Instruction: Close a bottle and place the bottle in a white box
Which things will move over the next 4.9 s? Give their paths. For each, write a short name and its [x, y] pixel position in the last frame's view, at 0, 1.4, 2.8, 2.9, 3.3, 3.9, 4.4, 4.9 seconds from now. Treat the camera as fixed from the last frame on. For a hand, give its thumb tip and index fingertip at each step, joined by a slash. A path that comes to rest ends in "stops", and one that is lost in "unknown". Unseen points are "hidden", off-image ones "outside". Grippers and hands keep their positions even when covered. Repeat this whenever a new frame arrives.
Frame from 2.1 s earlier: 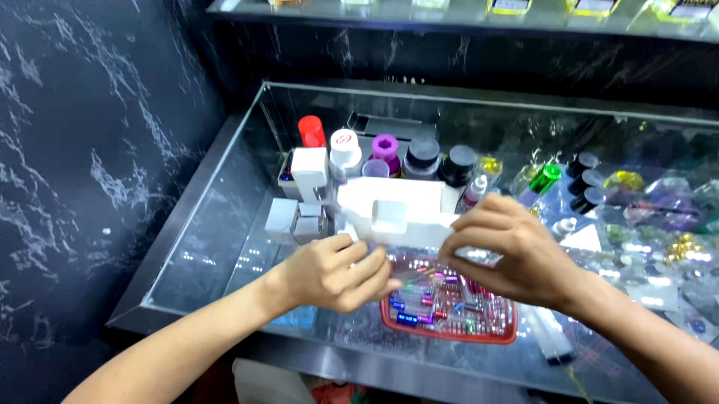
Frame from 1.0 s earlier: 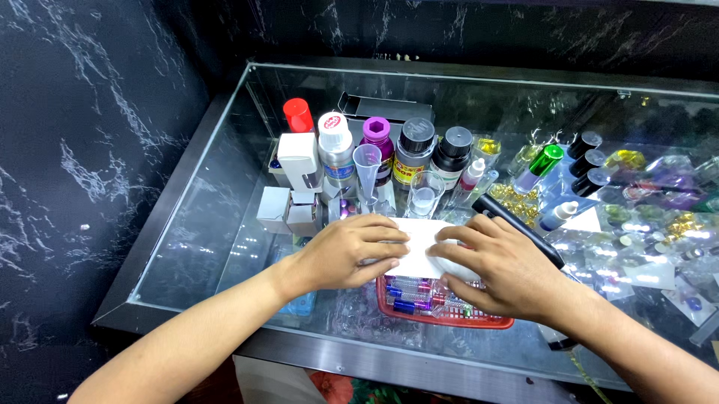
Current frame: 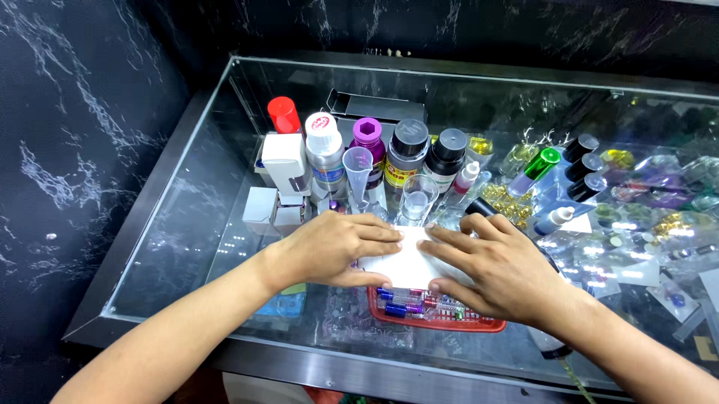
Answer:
white cardboard box with window: [407, 257] [409, 256] [417, 241] [417, 241] [418, 237] [414, 227] [401, 223] [400, 219]
left hand: [395, 284]/[399, 251] [397, 279]/[403, 237] [394, 253]/[394, 204] [393, 251]/[395, 204] [390, 248]/[386, 189] [434, 224]/[403, 167] [426, 232]/[408, 185] [422, 232]/[410, 189]
right hand: [431, 285]/[427, 249] [435, 288]/[432, 242] [452, 249]/[445, 206] [451, 248]/[446, 206] [443, 261]/[440, 208] [419, 266]/[430, 211] [432, 246]/[443, 223] [437, 236]/[441, 193]

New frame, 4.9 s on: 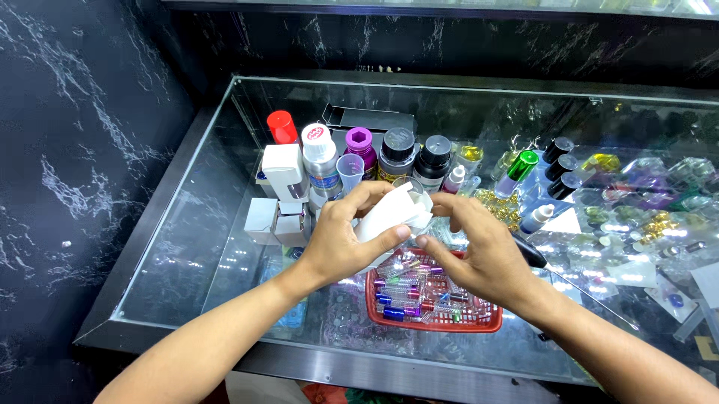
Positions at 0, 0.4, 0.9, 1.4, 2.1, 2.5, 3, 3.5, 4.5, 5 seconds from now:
white cardboard box with window: [389, 221] [389, 228] [385, 237] [387, 239] [386, 242] [387, 244] [387, 245] [385, 245] stops
left hand: [408, 231]/[397, 192] [413, 233]/[402, 198] [406, 239]/[405, 205] [403, 241]/[403, 203] [404, 241]/[407, 208] stops
right hand: [425, 236]/[427, 196] [433, 232]/[427, 196] [442, 235]/[427, 225] [436, 225]/[422, 219] [437, 227]/[419, 213] [436, 230]/[418, 214] [440, 229]/[418, 214] [440, 230]/[428, 230] [431, 243]/[425, 237] [427, 246]/[417, 238]

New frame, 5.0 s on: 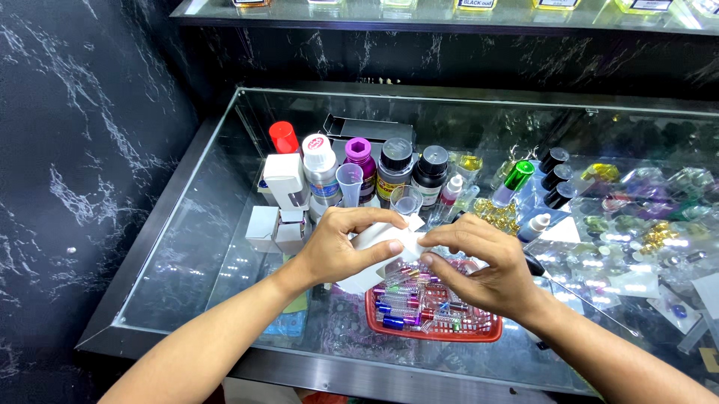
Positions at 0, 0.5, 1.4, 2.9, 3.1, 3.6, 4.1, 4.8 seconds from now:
left hand: [402, 244]/[408, 221] [401, 250]/[407, 228] [403, 252]/[407, 210] [405, 260]/[412, 220] [404, 258]/[412, 218] [405, 260]/[413, 218] [396, 250]/[405, 213] [400, 255]/[408, 218]
right hand: [425, 254]/[415, 246] [416, 261]/[411, 249] [416, 261]/[417, 213] [414, 267]/[407, 251] [415, 268]/[408, 248] [418, 268]/[411, 248] [425, 257]/[423, 238] [416, 269]/[409, 244]

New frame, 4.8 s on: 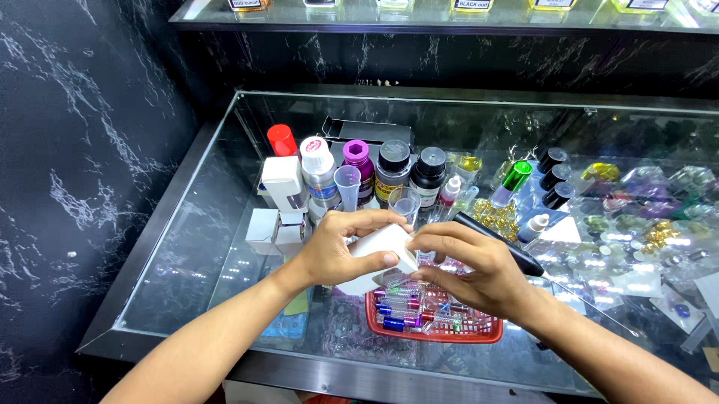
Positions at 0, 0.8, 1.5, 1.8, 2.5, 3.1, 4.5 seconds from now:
white cardboard box with window: [379, 258] [378, 259] [379, 259] [379, 259] [379, 257] [383, 257] [414, 230]
right hand: [414, 270]/[407, 245] [417, 270]/[409, 252] [418, 269]/[411, 252] [417, 269]/[410, 259] [421, 263]/[412, 249] [411, 273]/[395, 237] [440, 243]/[447, 210]

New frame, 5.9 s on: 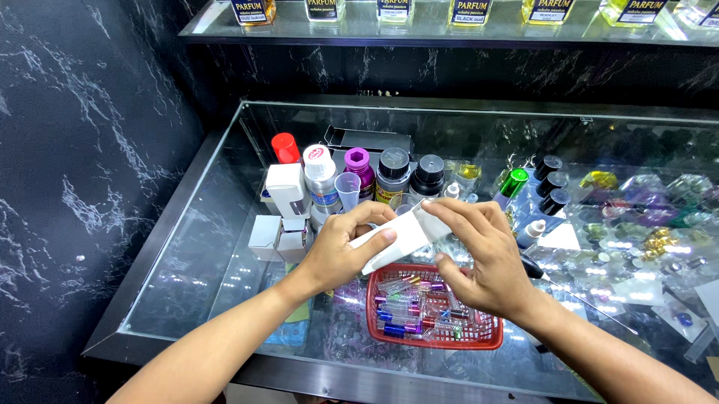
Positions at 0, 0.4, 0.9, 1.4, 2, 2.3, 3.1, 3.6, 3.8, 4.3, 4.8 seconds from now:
small perfume bottle with green cap: [509, 190] [509, 190] [509, 190] [509, 190] [509, 190] [509, 190] [495, 201] [488, 207] [463, 217] [423, 244] [405, 247]
left hand: [394, 235]/[395, 220] [397, 239]/[401, 229] [397, 253]/[405, 221] [408, 270]/[411, 216] [414, 271]/[414, 216] [414, 270]/[416, 217] [412, 270]/[413, 219] [412, 273]/[415, 220] [411, 275]/[413, 220] [414, 278]/[414, 220] [410, 266]/[404, 219]
right hand: [441, 255]/[424, 201] [432, 269]/[418, 210] [427, 274]/[414, 220] [425, 264]/[418, 214] [428, 265]/[422, 213] [449, 222]/[465, 185] [500, 209]/[488, 185] [469, 207]/[477, 193] [482, 205]/[475, 196] [455, 222]/[439, 218] [434, 247]/[432, 229]

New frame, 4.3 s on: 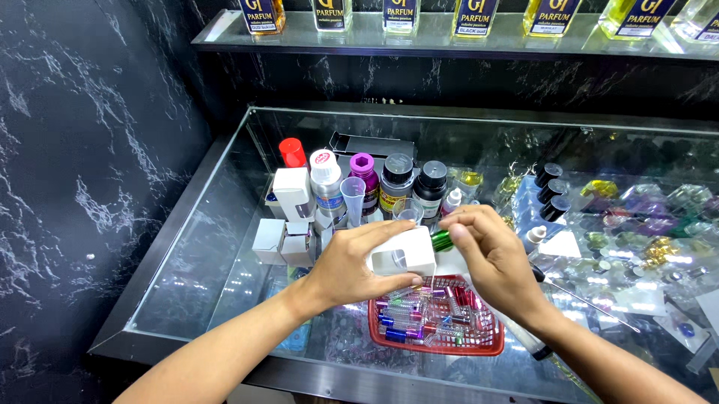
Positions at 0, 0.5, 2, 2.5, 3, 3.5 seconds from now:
small perfume bottle with green cap: [427, 246] [409, 248] [399, 254] stops
left hand: [417, 279]/[418, 223] [413, 268]/[409, 222] [406, 271]/[403, 228] [407, 272]/[404, 228] [406, 267]/[405, 223] [408, 274]/[406, 227]
right hand: [458, 226]/[442, 222] [437, 250]/[435, 232] [436, 269]/[418, 256] [433, 259]/[419, 241] [439, 254]/[425, 239] [436, 252]/[430, 231]

